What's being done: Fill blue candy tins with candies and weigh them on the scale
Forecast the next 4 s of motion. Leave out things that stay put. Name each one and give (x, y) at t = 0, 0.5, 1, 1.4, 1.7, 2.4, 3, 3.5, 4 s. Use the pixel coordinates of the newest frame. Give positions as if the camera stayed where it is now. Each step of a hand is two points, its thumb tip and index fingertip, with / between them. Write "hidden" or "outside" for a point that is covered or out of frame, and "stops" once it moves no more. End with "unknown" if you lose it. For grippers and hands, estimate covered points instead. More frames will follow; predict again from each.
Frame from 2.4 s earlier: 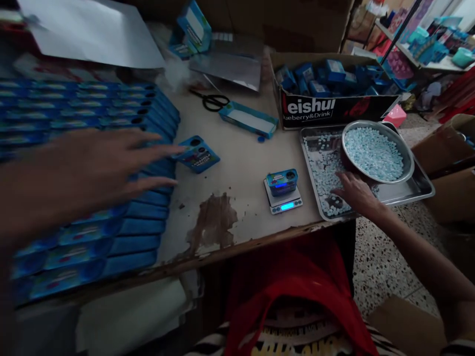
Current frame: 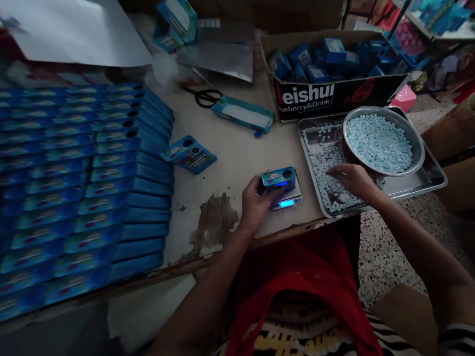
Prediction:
blue candy tin: (279, 181) (276, 180) (276, 180) (276, 180) (276, 180) (275, 172) (138, 240) (149, 259) hidden
blue candy tin: (190, 155) (190, 155) (190, 155) (190, 155) (190, 155) (190, 155) (190, 155) (189, 152) (285, 174)
left hand: (284, 188)/(271, 175) (217, 197)/(199, 186) (227, 197)/(214, 181) (260, 196)/(238, 172) (278, 194)/(254, 170) (277, 176)/(278, 163) (137, 244)/(155, 224) (143, 270)/(161, 240) (172, 255)/(180, 244)
right hand: (334, 174)/(327, 176) (323, 170)/(330, 172) (279, 163)/(287, 161) (280, 165)/(289, 164) (310, 164)/(314, 162) (325, 174)/(324, 171) (265, 160)/(264, 153) (197, 153)/(179, 141) (287, 179)/(280, 167)

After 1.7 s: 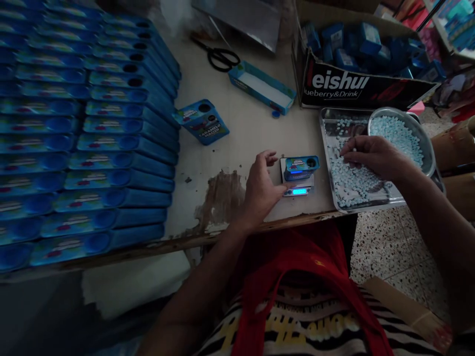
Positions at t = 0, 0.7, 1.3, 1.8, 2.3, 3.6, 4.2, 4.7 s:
blue candy tin: (301, 167) (299, 159) (157, 207) (163, 227) hidden (158, 229) stops
blue candy tin: (202, 122) (202, 122) (202, 122) (203, 120) (305, 163) (301, 163) (300, 163) (346, 160)
left hand: (294, 182)/(275, 153) (297, 163)/(301, 150) (149, 211)/(169, 192) (149, 239)/(172, 210) (192, 227)/(209, 218) (265, 191)/(269, 178) (303, 171)/(290, 150) (351, 169)/(347, 153)
right hand: (339, 158)/(342, 156) (343, 170)/(340, 166) (290, 144)/(288, 137) (215, 123)/(195, 105) (307, 168)/(302, 155) unknown

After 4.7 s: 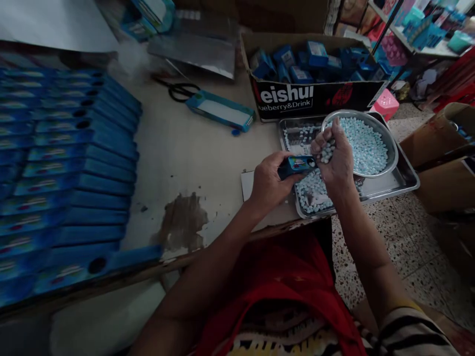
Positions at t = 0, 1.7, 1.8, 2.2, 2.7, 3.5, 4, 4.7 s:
blue candy tin: (297, 165) (250, 175) stops
left hand: (304, 173)/(296, 157) (207, 195)/(192, 184) (206, 196)/(191, 185) (216, 190)/(199, 174) (238, 193)/(209, 170) (248, 193)/(230, 166) (242, 194)/(220, 168) (239, 194)/(219, 169)

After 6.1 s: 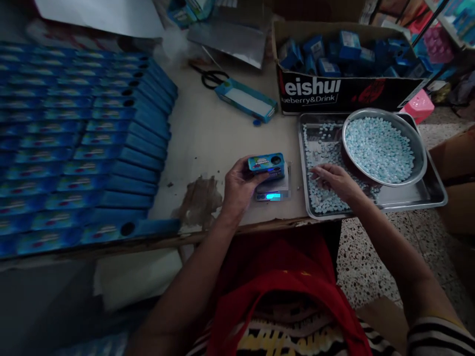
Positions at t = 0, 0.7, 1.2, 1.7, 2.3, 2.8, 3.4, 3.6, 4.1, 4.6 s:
blue candy tin: (266, 166) (266, 166) (266, 166) (266, 166) (267, 165) (145, 204) (158, 209) (142, 216) stops
red metal bowl with steel interior: (383, 147) (383, 147) (383, 147) (383, 147) (383, 147) (383, 147) (383, 147) (383, 147) (370, 159) (381, 143)
left hand: (269, 172)/(257, 159) (226, 195)/(214, 181) (227, 192)/(218, 177) (225, 194)/(216, 178) (276, 174)/(265, 148) (136, 206)/(150, 184) (159, 220)/(165, 197) (212, 201)/(209, 181) (319, 146)/(319, 140) (348, 130)/(338, 118)
right hand: (312, 168)/(311, 172) (297, 189)/(297, 188) (304, 171)/(309, 168) (265, 157)/(272, 162) (267, 141)/(265, 142) (298, 167)/(304, 168) (375, 148)/(385, 142) (386, 134)/(382, 137) (416, 151)/(414, 162) (423, 133)/(415, 137)

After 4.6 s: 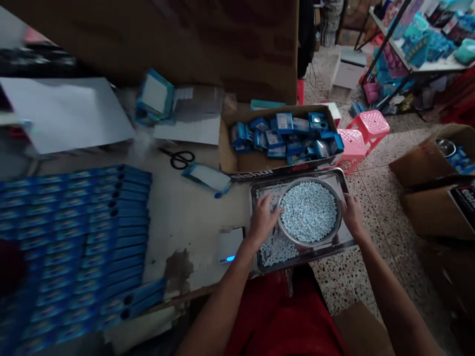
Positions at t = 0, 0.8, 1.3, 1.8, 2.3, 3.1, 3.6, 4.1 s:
blue candy tin: (284, 123) (284, 123) (269, 143) (259, 177) (272, 199) (280, 211) (298, 208) hidden
blue candy tin: hidden (318, 126) (282, 155) (282, 156) (283, 205) (286, 221) (299, 219) hidden
left hand: (280, 207)/(275, 195) (289, 132)/(278, 125) (270, 150)/(265, 139) (254, 168)/(268, 169) (268, 199)/(269, 201) (300, 225)/(280, 215) (306, 223)/(291, 203) unknown
right hand: (341, 200)/(341, 196) (318, 132)/(310, 128) (285, 159)/(286, 150) (287, 155)/(288, 149) (285, 198)/(278, 193) (295, 217)/(287, 199) (317, 198)/(317, 191) unknown

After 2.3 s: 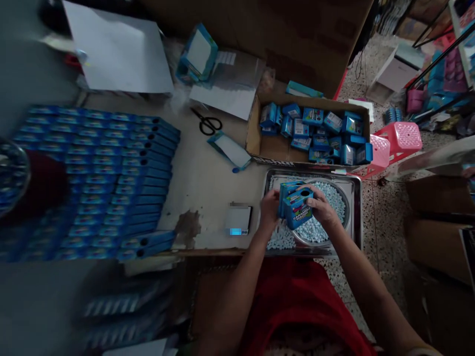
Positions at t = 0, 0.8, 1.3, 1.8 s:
blue candy tin: (288, 196) (292, 210) (308, 209) hidden
blue candy tin: (299, 208) (296, 221) (306, 220) hidden
left hand: (284, 194)/(283, 195) (307, 230)/(290, 212) (312, 227)/(301, 201) unknown
right hand: (304, 203)/(297, 194) (306, 222)/(302, 199) (327, 203)/(328, 196) unknown

